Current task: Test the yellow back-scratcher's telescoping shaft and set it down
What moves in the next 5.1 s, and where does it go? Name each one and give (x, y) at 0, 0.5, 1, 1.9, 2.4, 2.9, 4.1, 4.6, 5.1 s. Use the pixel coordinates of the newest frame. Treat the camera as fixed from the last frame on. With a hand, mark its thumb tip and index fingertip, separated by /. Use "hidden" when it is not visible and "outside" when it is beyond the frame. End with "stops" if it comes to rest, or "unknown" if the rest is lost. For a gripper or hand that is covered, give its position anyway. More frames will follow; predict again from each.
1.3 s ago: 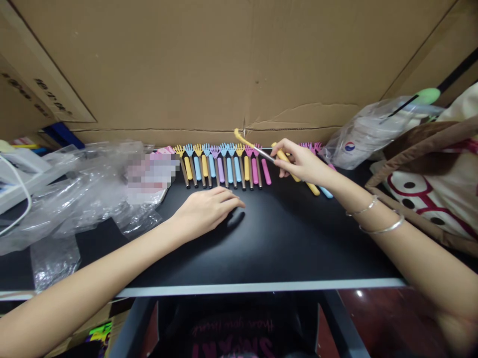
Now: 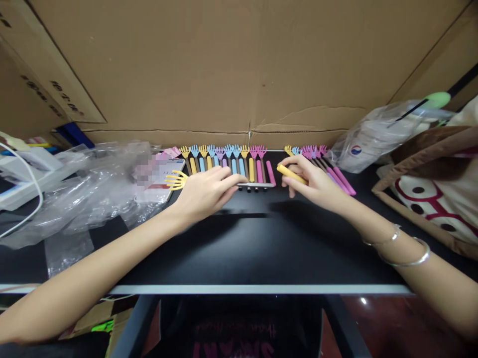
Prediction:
yellow back-scratcher with metal shaft: (240, 184) (245, 188) (246, 191) (245, 194) (244, 193) (243, 196) (244, 197) stops
left hand: (236, 186)/(240, 181) (236, 190)/(237, 185) (238, 193)/(237, 189) (239, 196)/(240, 189) (240, 195)/(242, 186) (241, 199)/(241, 191) (240, 198)/(244, 190) (238, 196)/(247, 194) (241, 199)/(242, 195)
right hand: (284, 178)/(281, 169) (273, 193)/(279, 193) (272, 195)/(280, 195) (270, 201)/(279, 203) (266, 203)/(276, 208) (269, 203)/(277, 204) (268, 207)/(277, 208) (267, 209)/(280, 211) (268, 207)/(277, 208)

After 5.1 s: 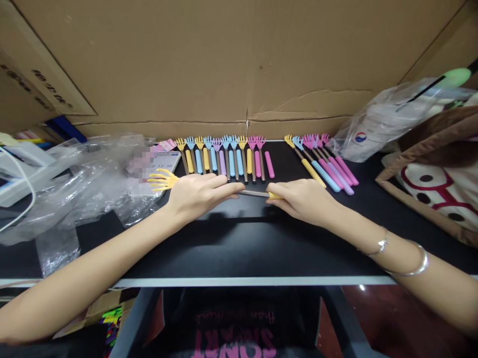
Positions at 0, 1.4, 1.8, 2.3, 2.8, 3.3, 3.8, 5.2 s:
yellow back-scratcher with metal shaft: (241, 192) (241, 190) (242, 190) (244, 185) (253, 177) (253, 175) (253, 173) (256, 178)
left hand: (238, 191)/(239, 186) (234, 191)/(237, 186) (237, 191)/(240, 184) (233, 188)/(240, 182) (224, 181)/(220, 177) (222, 177)/(217, 175) (222, 176)/(220, 172) (227, 180)/(221, 177)
right hand: (266, 198)/(275, 199) (267, 198)/(272, 197) (267, 196)/(265, 192) (269, 190)/(270, 189) (281, 180)/(285, 179) (283, 179)/(292, 179) (282, 177)/(287, 175) (281, 183)/(281, 187)

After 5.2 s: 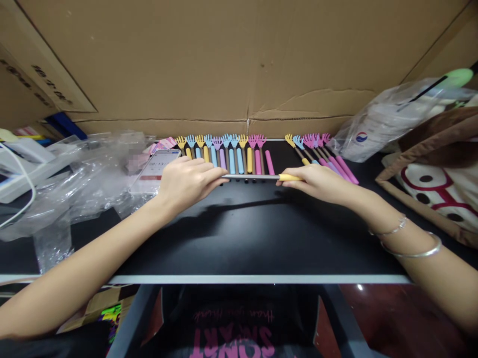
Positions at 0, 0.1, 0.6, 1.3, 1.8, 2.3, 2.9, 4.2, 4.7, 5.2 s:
left hand: (227, 178)/(221, 175) (227, 179)/(221, 175) (228, 181)/(224, 184) (231, 183)/(228, 178) (231, 184)/(227, 181) (235, 189)/(233, 196) (230, 184)/(230, 178) (221, 178)/(212, 172) (222, 173)/(217, 171) (226, 179)/(221, 174)
right hand: (282, 182)/(282, 186) (282, 185)/(281, 191) (284, 173)/(290, 174) (281, 191)/(283, 197) (282, 184)/(286, 187) (281, 178)/(288, 181) (274, 194)/(273, 199) (287, 180)/(287, 179) (286, 169)/(289, 172) (289, 175)/(291, 183)

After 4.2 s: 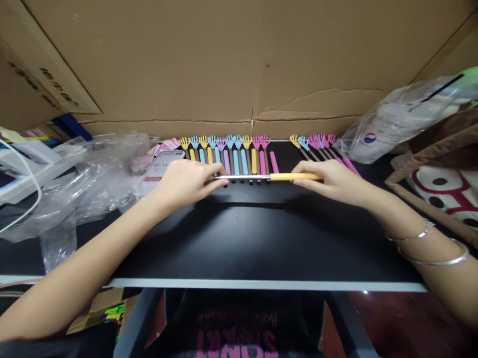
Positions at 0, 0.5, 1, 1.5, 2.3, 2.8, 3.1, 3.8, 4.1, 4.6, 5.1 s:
yellow back-scratcher with metal shaft: (257, 177) (259, 175) (261, 182) (260, 179) (258, 182) (259, 187) (258, 187) (262, 187) (263, 178) (265, 176) (265, 183)
left hand: (225, 180)/(216, 175) (226, 175)/(221, 173) (230, 181)/(225, 176) (231, 180)/(224, 177) (233, 183)/(227, 180) (236, 187)/(230, 182) (236, 188)/(229, 184) (240, 189)/(235, 188) (230, 179)/(234, 175) (227, 179)/(227, 173) (232, 184)/(236, 178)
right hand: (293, 183)/(292, 181) (292, 172)/(295, 175) (295, 178)/(297, 186) (292, 176)/(291, 178) (286, 182)/(291, 185) (283, 183)/(292, 192) (280, 185)/(287, 193) (288, 187)/(288, 185) (295, 179)/(291, 175) (296, 172)/(294, 170) (289, 184)/(292, 183)

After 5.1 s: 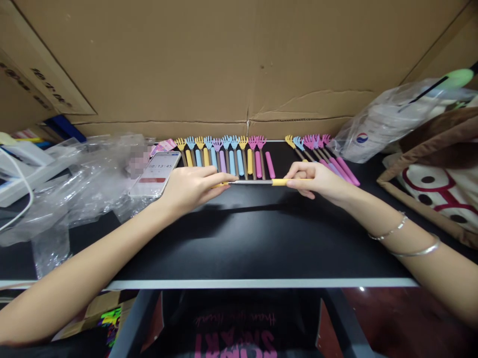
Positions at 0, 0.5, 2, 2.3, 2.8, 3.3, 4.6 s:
left hand: (228, 183)/(232, 178) (228, 183)/(234, 181) (230, 183)/(232, 180) (231, 185)/(232, 181) (233, 186)/(233, 183) (234, 187)/(233, 188) (230, 184)/(229, 181)
right hand: (284, 183)/(287, 182) (285, 184)/(290, 186) (281, 183)/(290, 186) (281, 182)/(291, 188) (280, 183)/(289, 188) (279, 187)/(287, 187) (289, 168)/(289, 179)

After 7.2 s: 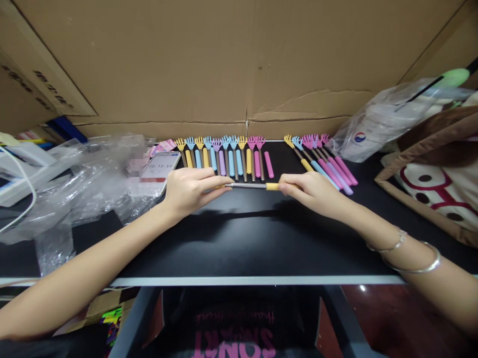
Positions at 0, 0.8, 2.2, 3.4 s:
yellow back-scratcher with metal shaft: (256, 186) (257, 186) (258, 191) (257, 198)
left hand: (230, 185)/(228, 180) (233, 186)/(230, 183) (230, 196)/(229, 190) (225, 201)/(229, 194)
right hand: (277, 185)/(287, 196) (277, 185)/(286, 197) (283, 196)/(284, 192) (283, 200)/(287, 197)

